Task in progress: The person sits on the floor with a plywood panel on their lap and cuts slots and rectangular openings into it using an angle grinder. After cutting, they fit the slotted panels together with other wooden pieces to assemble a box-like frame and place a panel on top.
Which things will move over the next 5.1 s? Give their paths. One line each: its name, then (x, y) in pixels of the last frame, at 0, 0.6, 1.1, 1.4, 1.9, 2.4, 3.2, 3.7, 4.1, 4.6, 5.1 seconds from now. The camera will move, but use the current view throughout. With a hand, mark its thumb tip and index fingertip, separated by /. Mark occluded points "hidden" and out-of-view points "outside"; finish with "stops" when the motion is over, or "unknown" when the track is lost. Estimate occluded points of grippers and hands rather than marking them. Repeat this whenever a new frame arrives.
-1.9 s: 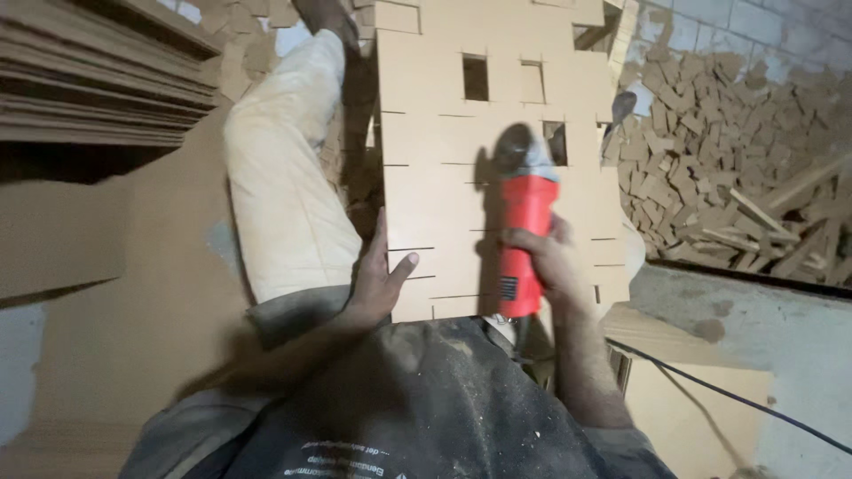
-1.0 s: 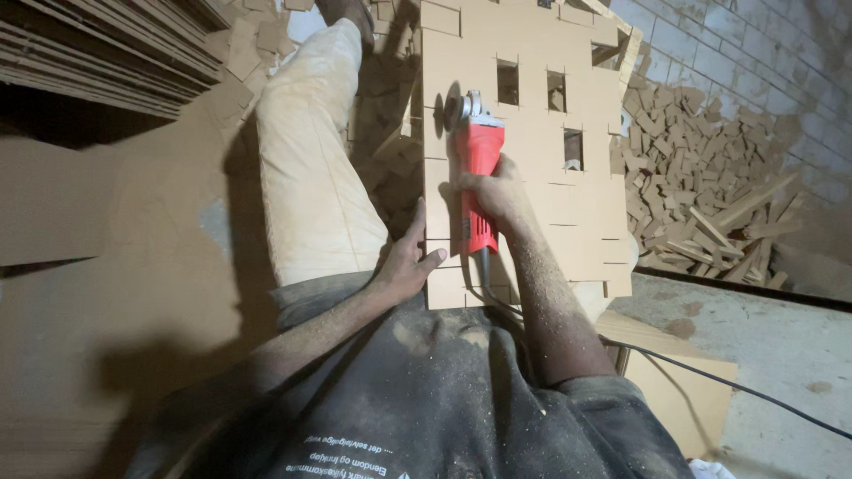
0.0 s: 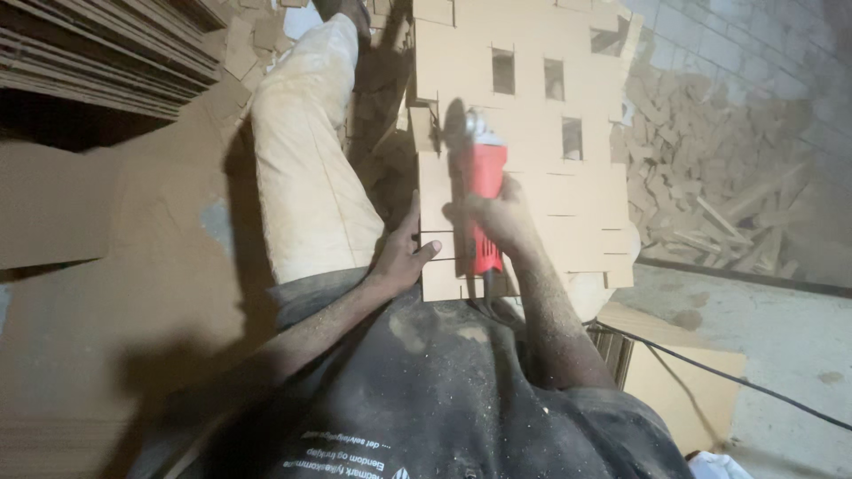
red angle grinder: (481, 186) (514, 167) (510, 167) (512, 180) (538, 175) (537, 169) (536, 193) (530, 235) (532, 235) (531, 233) (534, 257)
right hand: (458, 202)/(465, 176) (501, 180)/(504, 155) (495, 179)/(497, 155) (496, 194)/(495, 169) (521, 188)/(529, 158) (517, 185)/(535, 158) (523, 210)/(524, 178) (515, 250)/(527, 223) (516, 253)/(527, 226) (507, 250)/(527, 228) (510, 274)/(528, 250)

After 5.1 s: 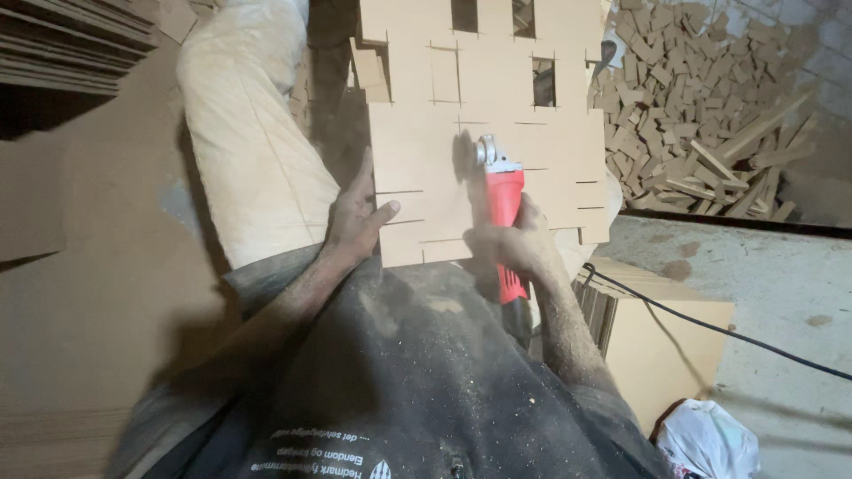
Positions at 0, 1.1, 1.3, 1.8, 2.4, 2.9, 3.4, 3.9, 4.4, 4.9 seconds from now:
red angle grinder: (503, 213) (526, 189) (523, 188) (528, 224) (472, 258) (465, 260) (459, 261) (492, 256) (547, 194) (550, 187)
slotted plywood panel: (485, 90) (491, 89) (491, 89) (489, 95) (480, 127) (478, 127) (479, 127) (476, 120) (482, 102) (487, 101)
left hand: (398, 204)/(369, 145) (398, 203)/(367, 150) (398, 204)/(368, 149) (396, 197)/(370, 152) (379, 165)/(376, 184) (380, 166)/(381, 184) (381, 167)/(382, 182) (368, 158)/(371, 174) (367, 153)/(368, 167) (372, 152)/(375, 170)
right hand: (477, 233)/(498, 206) (501, 203)/(525, 178) (504, 206)/(522, 173) (508, 241)/(539, 206) (455, 283)/(485, 241) (448, 284)/(488, 241) (439, 281)/(458, 248) (471, 275)/(496, 239) (530, 212)/(557, 183) (532, 208)/(549, 177)

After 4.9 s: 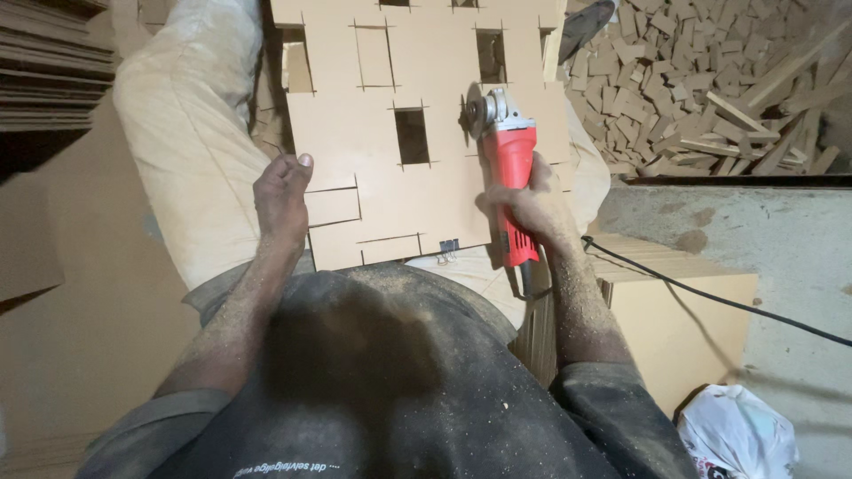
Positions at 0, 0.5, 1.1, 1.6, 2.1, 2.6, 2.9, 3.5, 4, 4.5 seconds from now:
red angle grinder: (510, 170) (506, 174) (534, 177) (536, 172) (532, 172) (533, 187) (544, 204) (561, 229) (560, 236) (556, 236)
slotted plywood panel: (426, 82) (425, 83) (425, 83) (423, 84) (423, 84) (422, 82) (421, 81) (410, 90) stops
left hand: (306, 157)/(315, 175) (305, 157)/(315, 170) (305, 158)/(313, 173) (306, 160)/(313, 176) (307, 157)/(316, 174) (305, 159)/(311, 179) (293, 153)/(295, 174) (280, 150)/(286, 163) stops
right hand: (489, 196)/(510, 159) (489, 196)/(508, 161) (513, 199)/(533, 163) (520, 196)/(555, 154) (517, 193)/(549, 157) (516, 211)/(526, 170) (529, 226)/(555, 190) (545, 250)/(558, 219) (543, 256)/(558, 223) (532, 254)/(557, 224)

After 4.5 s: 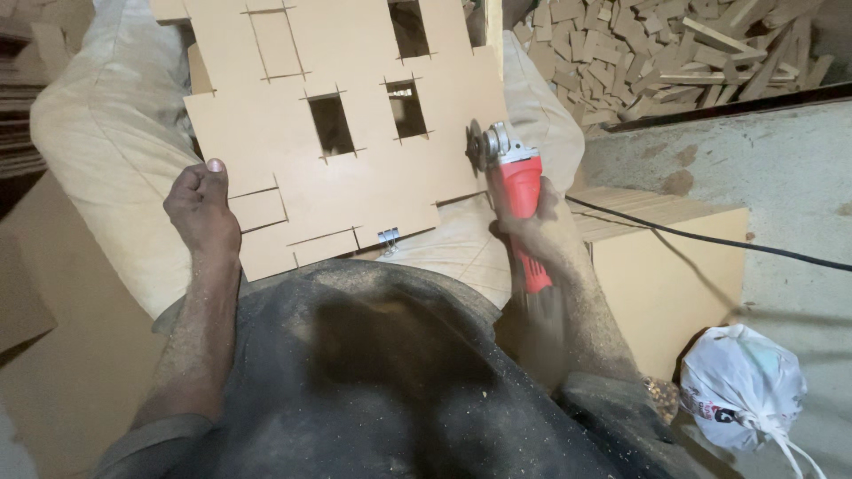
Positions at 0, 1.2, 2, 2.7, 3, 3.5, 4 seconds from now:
red angle grinder: (520, 202) (525, 144) (510, 162) (628, 408) (667, 365) (671, 313) (658, 309)
slotted plywood panel: (343, 75) (340, 31) stops
left hand: (215, 162)/(227, 175) (451, 258)/(469, 227) (431, 273)/(415, 229) (382, 235)/(373, 225) (364, 216)/(352, 202) (371, 195)/(353, 181) (342, 166)/(328, 158)
right hand: (497, 226)/(521, 189) (487, 163)/(491, 133) (465, 195)/(472, 147) (556, 396)/(570, 337) (637, 350)/(629, 316) (640, 307)/(624, 306) (627, 316)/(626, 354)

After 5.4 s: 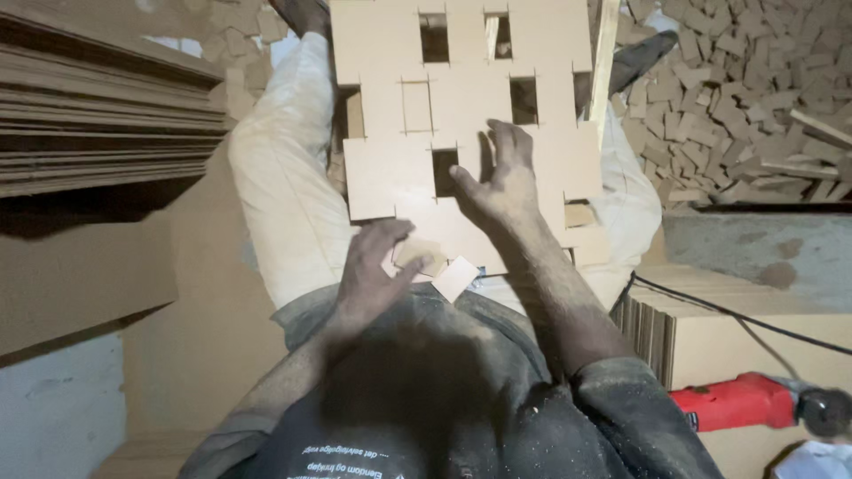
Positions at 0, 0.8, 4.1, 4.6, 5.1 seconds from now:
slotted plywood panel: (466, 113) (472, 93) (495, 65) (510, 82) (488, 91)
left hand: (425, 257)/(411, 229) (416, 125)/(387, 86) unknown
right hand: (457, 172)/(496, 121) (460, 102)/(523, 79) (491, 128)/(560, 85) (498, 113)/(563, 76) (500, 102)/(548, 59)

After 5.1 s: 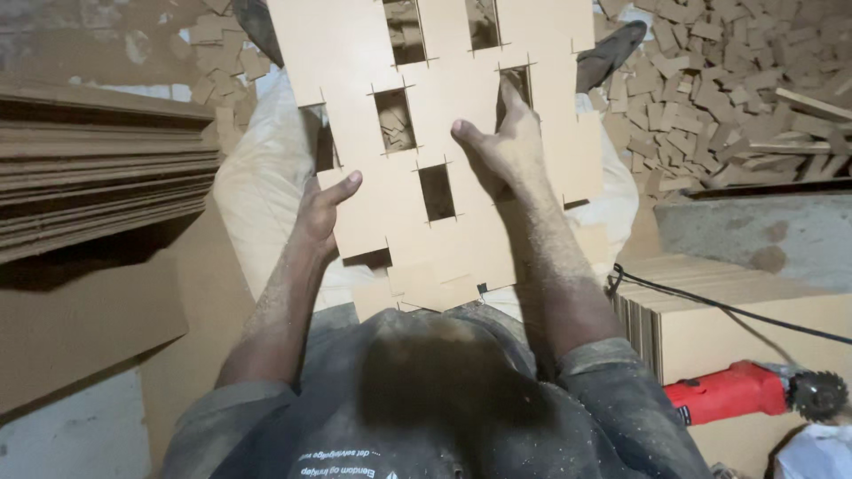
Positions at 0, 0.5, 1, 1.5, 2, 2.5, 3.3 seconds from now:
slotted plywood panel: (446, 113) (455, 118) (457, 127) (466, 144) (464, 144) (468, 155) (477, 149)
small metal binder clip: (482, 287) (480, 281) (490, 268) (516, 266) hidden hidden hidden
left hand: (358, 178)/(361, 159) (371, 146)/(379, 135) (375, 152)/(384, 146) (371, 152)/(381, 146) (372, 149)/(384, 147) (385, 159)/(390, 147) (396, 163)/(398, 148)
right hand: (458, 123)/(501, 77) (468, 300)/(457, 295) (492, 274)/(479, 279) (509, 273)/(505, 264) (458, 286)/(456, 283) (444, 267)/(429, 293) (431, 322)/(435, 305)

